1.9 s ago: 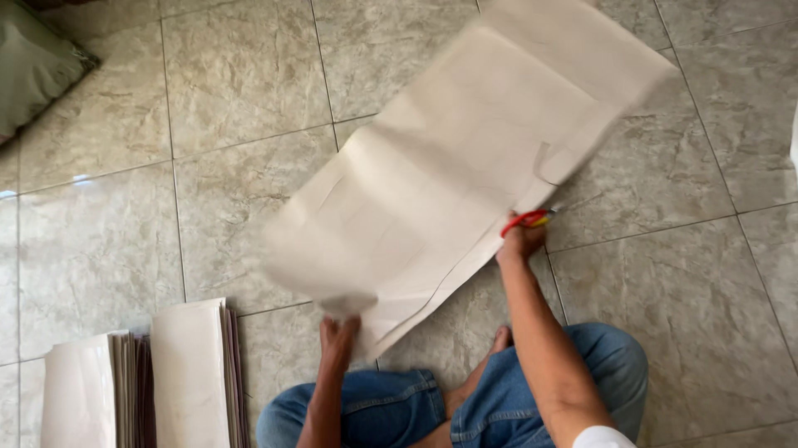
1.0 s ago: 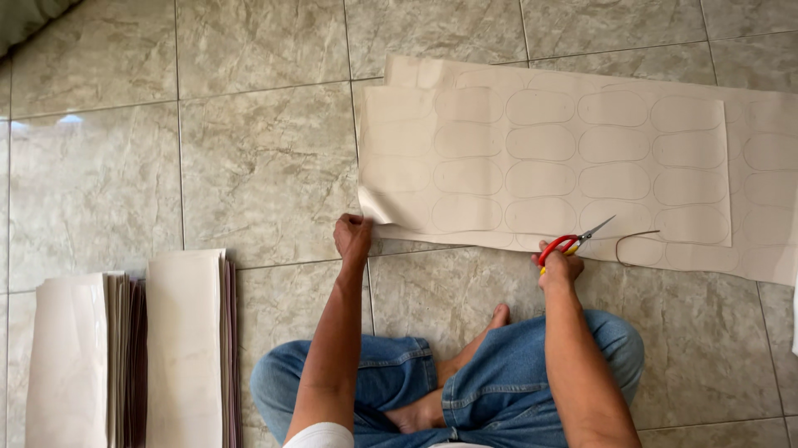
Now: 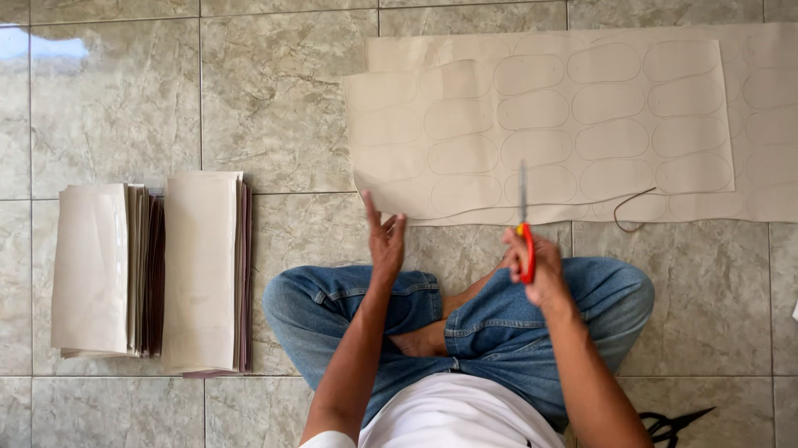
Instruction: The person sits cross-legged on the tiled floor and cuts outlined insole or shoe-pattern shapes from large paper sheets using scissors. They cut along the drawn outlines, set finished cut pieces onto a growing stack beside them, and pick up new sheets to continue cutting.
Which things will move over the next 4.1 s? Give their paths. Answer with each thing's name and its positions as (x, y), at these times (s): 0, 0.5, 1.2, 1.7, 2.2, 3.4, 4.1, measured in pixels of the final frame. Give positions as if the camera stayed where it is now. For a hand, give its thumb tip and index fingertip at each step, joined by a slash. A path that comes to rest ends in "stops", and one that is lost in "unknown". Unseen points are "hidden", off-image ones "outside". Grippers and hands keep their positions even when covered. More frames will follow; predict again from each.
red and yellow handled scissors: (524, 233) (455, 277) (449, 273) (444, 258) (439, 241) (427, 198) (425, 178)
large beige sheet with insole outlines: (542, 131) (544, 134) (541, 151) (537, 149) (531, 159) (532, 149) (538, 143)
left hand: (403, 207)/(366, 184) (417, 211)/(407, 192) (424, 229)/(411, 209) (423, 240)/(412, 220) (422, 253)/(409, 232) (425, 267)/(412, 245) (432, 272)/(419, 250)
right hand: (509, 231)/(505, 242) (459, 261)/(442, 294) (440, 262)/(440, 297) (438, 243)/(433, 279) (430, 227)/(426, 260) (414, 187)/(427, 223) (411, 171)/(438, 203)

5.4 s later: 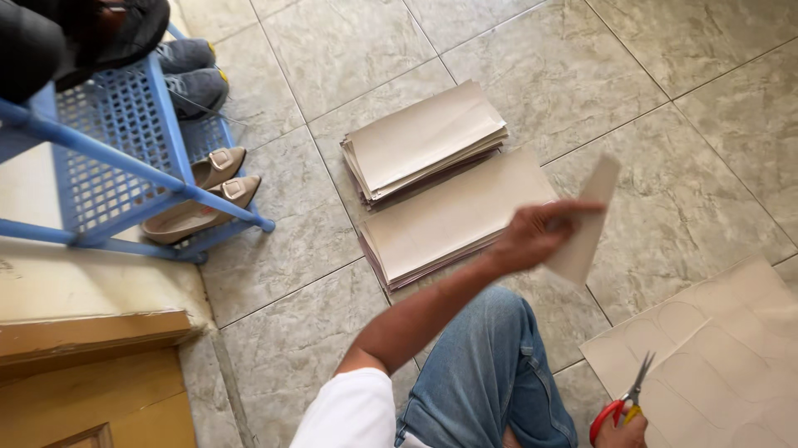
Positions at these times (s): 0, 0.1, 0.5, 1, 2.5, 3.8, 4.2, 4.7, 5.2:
red and yellow handled scissors: (626, 402) (625, 404) (625, 408) (609, 414) (612, 401) (542, 438) (546, 418) (546, 415) (539, 414)
large beige sheet with insole outlines: (729, 392) (729, 392) (729, 392) (729, 392) outside outside outside outside outside
glossy beige rectangular cut piece: (586, 221) (556, 159) (434, 126) stops
left hand: (570, 227)/(596, 205) (529, 182)/(546, 149) (392, 153)/(385, 132) (383, 159)/(370, 141) (570, 295)/(560, 276) (587, 366)/(591, 348) (561, 372)/(570, 357) (557, 366)/(566, 350) (558, 366)/(562, 347)
right hand: (602, 378)/(623, 393) (602, 381)/(625, 394) (601, 388)/(627, 397) (598, 404)/(619, 408) (609, 388)/(633, 393) (562, 433)/(509, 425) (561, 413)/(511, 409) (564, 411)/(509, 406) (550, 405)/(504, 411)

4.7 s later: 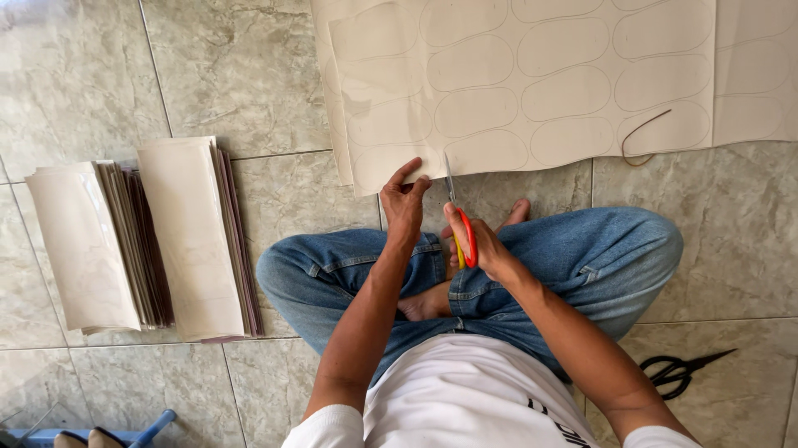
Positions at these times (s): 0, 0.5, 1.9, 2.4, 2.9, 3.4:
red and yellow handled scissors: (458, 217) (455, 222) (441, 183) (433, 166) (428, 133) (426, 119)
large beige sheet with insole outlines: (526, 72) (529, 78) (522, 93) (524, 97) (524, 89) (530, 90)
left hand: (427, 179)/(419, 160) (426, 178)/(415, 162) (426, 206)/(413, 187) (426, 213)/(414, 193) (430, 216)/(419, 196) (432, 219)/(420, 198)
right hand: (452, 205)/(445, 240) (445, 214)/(446, 248) (429, 171)/(441, 208) (421, 156)/(438, 193) (413, 126)/(437, 164) (410, 113)/(440, 149)

